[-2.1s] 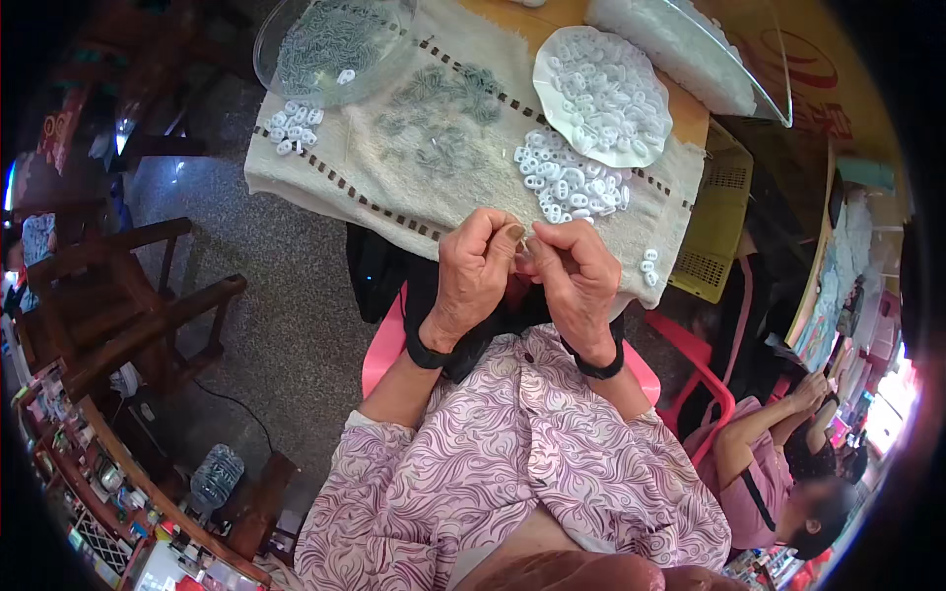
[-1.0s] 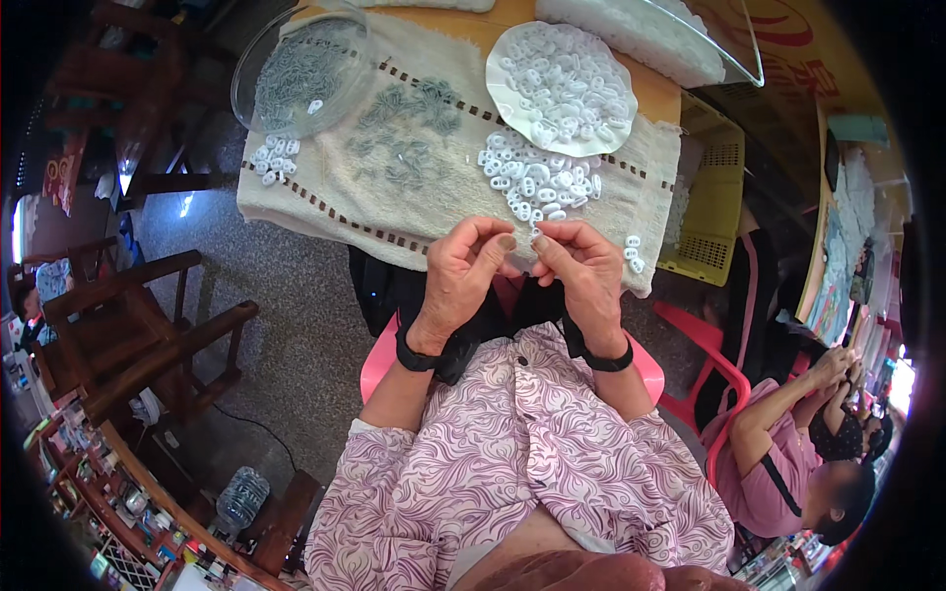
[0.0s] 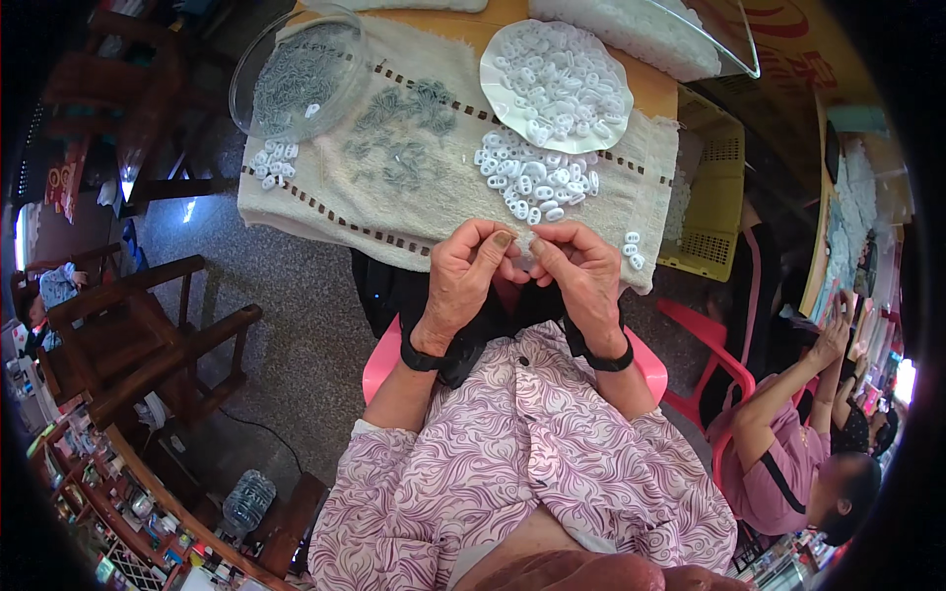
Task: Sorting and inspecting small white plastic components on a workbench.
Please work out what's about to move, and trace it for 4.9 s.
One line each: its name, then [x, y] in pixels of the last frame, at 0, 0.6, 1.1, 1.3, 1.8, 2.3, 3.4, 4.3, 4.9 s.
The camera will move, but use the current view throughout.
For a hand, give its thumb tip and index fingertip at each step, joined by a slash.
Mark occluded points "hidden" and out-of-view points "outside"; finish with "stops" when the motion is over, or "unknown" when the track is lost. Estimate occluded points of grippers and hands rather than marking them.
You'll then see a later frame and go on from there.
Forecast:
white oval plastic base piece: [526, 238] [547, 233] [531, 235] [529, 235] [527, 238] [526, 237] [527, 236] [533, 237] [569, 227]
left hand: [506, 237]/[511, 239] [506, 228]/[517, 229] [511, 234]/[520, 234] [513, 233]/[520, 233] [508, 231]/[518, 237] [509, 234]/[519, 236] [516, 239]/[520, 242] [517, 234]/[522, 238] [535, 232]/[533, 211]
right hand: [540, 244]/[534, 233] [554, 239]/[550, 228] [539, 240]/[536, 231] [538, 239]/[537, 230] [536, 244]/[533, 235] [534, 242]/[534, 235] [533, 245]/[535, 241] [541, 245]/[539, 228] [574, 237]/[573, 221]

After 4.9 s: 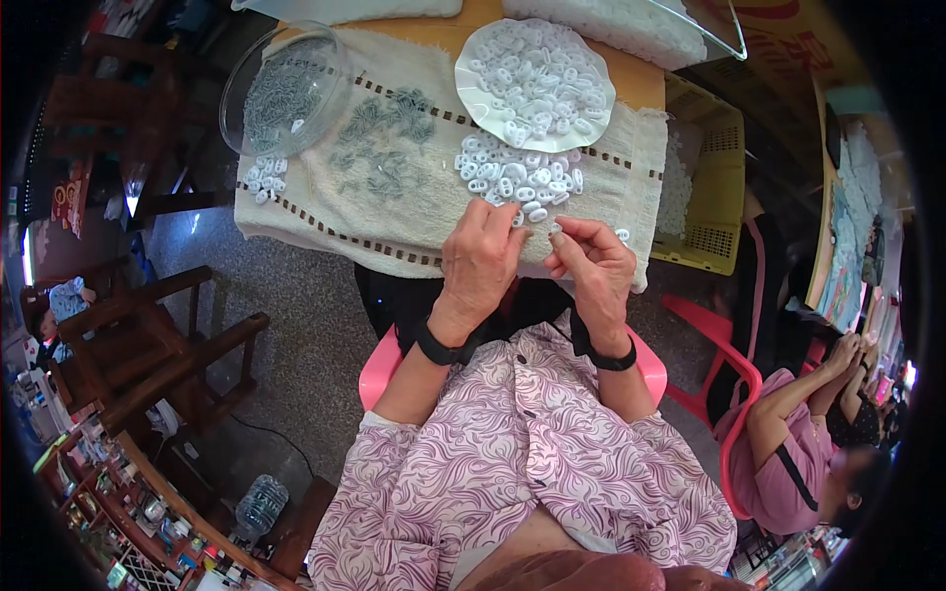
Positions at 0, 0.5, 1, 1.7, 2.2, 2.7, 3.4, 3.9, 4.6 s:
white oval plastic base piece: [554, 228] [551, 227] [530, 225] [527, 230] [524, 234] [517, 238] stops
white oval two-hole plastic cover: [517, 219] [511, 213] [505, 225] [501, 231] [493, 228] [496, 232] [497, 235] [501, 236] [506, 239]
left hand: [521, 234]/[517, 213] [505, 219]/[502, 207] [492, 228]/[501, 215] [500, 240]/[501, 218] [493, 243]/[494, 210] [492, 244]/[497, 213] [502, 254]/[504, 218] [504, 251]/[504, 217] [508, 255]/[511, 224]
right hand: [560, 238]/[559, 221] [555, 237]/[554, 222] [536, 233]/[533, 218] unknown

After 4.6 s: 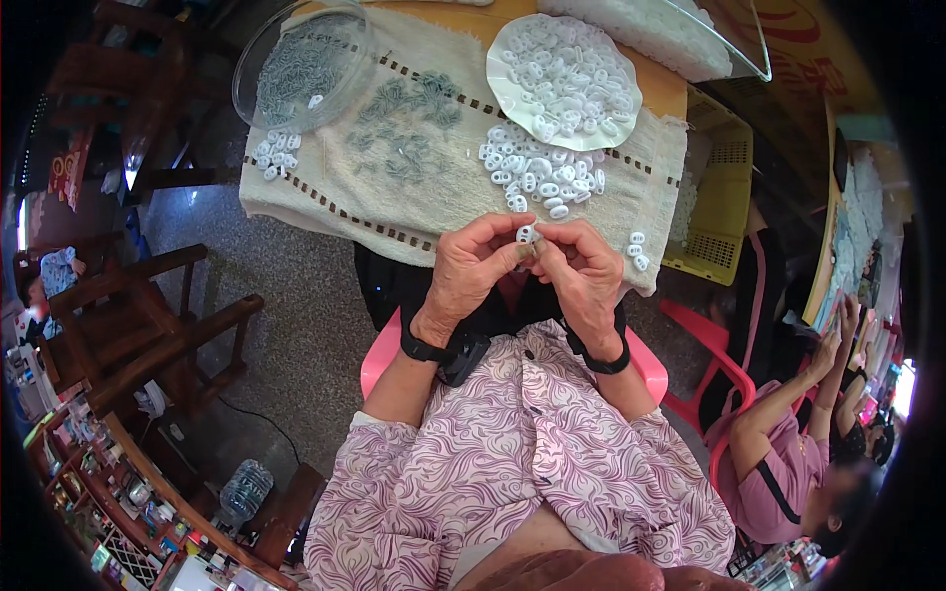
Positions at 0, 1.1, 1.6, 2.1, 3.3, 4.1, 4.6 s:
white oval plastic base piece: [534, 236] [529, 243] [530, 248] [530, 256] [478, 136] hidden hidden
white oval two-hole plastic cover: [525, 233] [523, 240] [524, 247] [527, 255] [478, 136] hidden hidden
left hand: [526, 249]/[531, 219] [523, 254]/[529, 226] [522, 260]/[532, 234] [525, 266]/[536, 244] [483, 143]/[488, 120] [415, 127]/[420, 117] [494, 197]/[489, 188]
right hand: [543, 243]/[540, 232] [542, 248]/[534, 231] [541, 253]/[536, 242] [539, 257]/[537, 253] [551, 240]/[541, 234] [574, 236]/[566, 231] [560, 239]/[552, 234]

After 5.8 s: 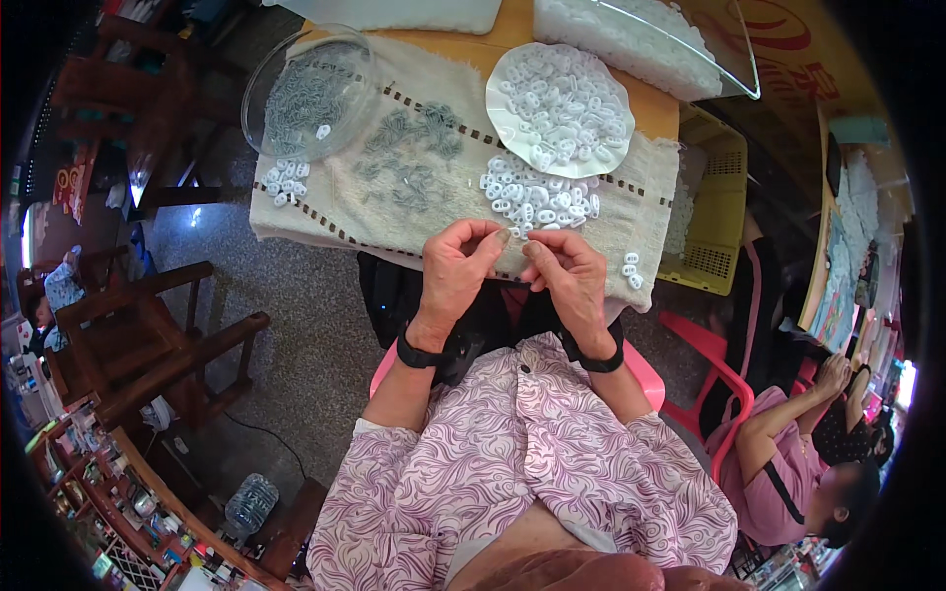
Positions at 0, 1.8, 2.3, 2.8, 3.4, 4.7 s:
white oval plastic base piece: [519, 232] hidden [511, 251] [513, 248] [519, 241] [521, 244]
left hand: [501, 236]/[499, 234] [445, 209]/[445, 201] [439, 204]/[436, 200] [445, 216]/[446, 210] [459, 226]/[457, 220] [498, 238]/[504, 239]
right hand: [534, 246]/[530, 236] [518, 253]/[515, 237] [516, 259]/[511, 239] [519, 252]/[511, 238] [528, 247]/[518, 235] [528, 252]/[526, 241]

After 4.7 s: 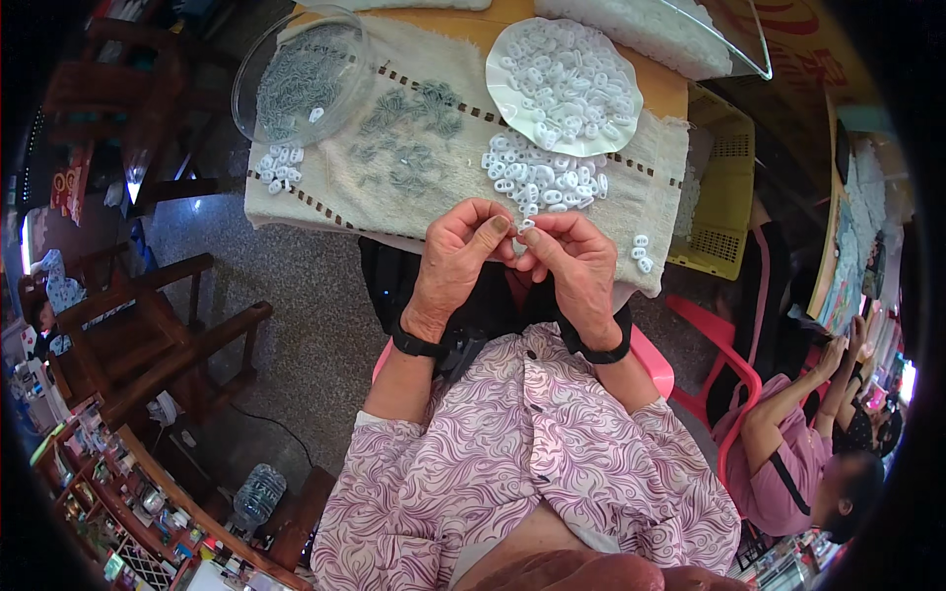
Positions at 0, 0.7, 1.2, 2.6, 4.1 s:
white oval plastic base piece: [526, 226] [524, 227] [522, 230] [526, 231] [550, 231]
right hand: [534, 234]/[531, 222] [531, 234]/[529, 224] [527, 238]/[530, 231] [532, 239]/[533, 232] [557, 238]/[555, 231]

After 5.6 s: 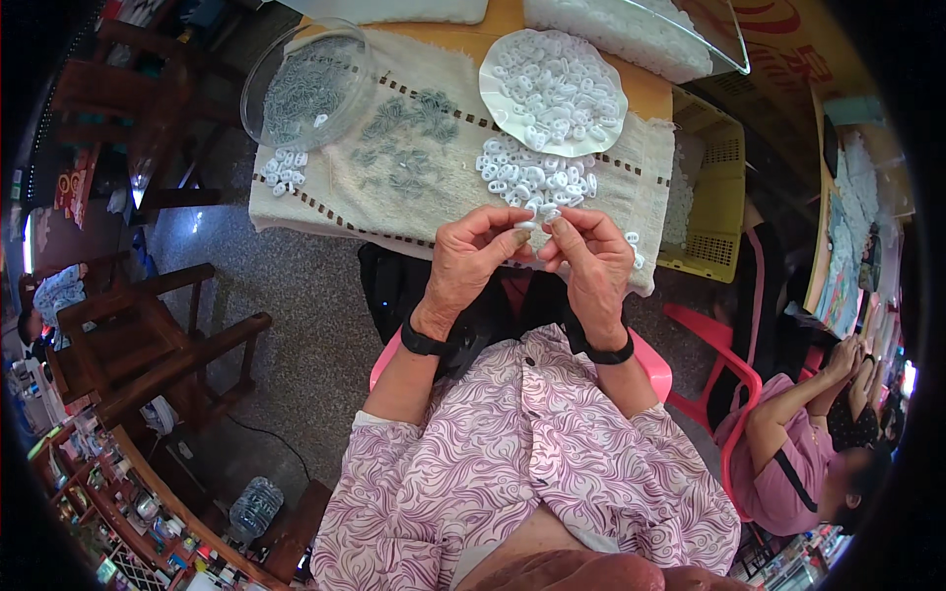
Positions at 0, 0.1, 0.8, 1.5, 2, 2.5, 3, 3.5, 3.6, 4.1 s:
white oval plastic base piece: [550, 214] [544, 220] [539, 226] [541, 228] [538, 229] [535, 229] stops
left hand: [521, 234]/[527, 217] [523, 237]/[529, 219] [516, 233]/[522, 208] [519, 238]/[524, 208] [526, 243]/[529, 209] [527, 243]/[530, 210] [527, 247]/[533, 217] stops
right hand: [561, 225]/[557, 214] [554, 228]/[550, 217] [552, 234]/[550, 223] [549, 238]/[549, 227] stops

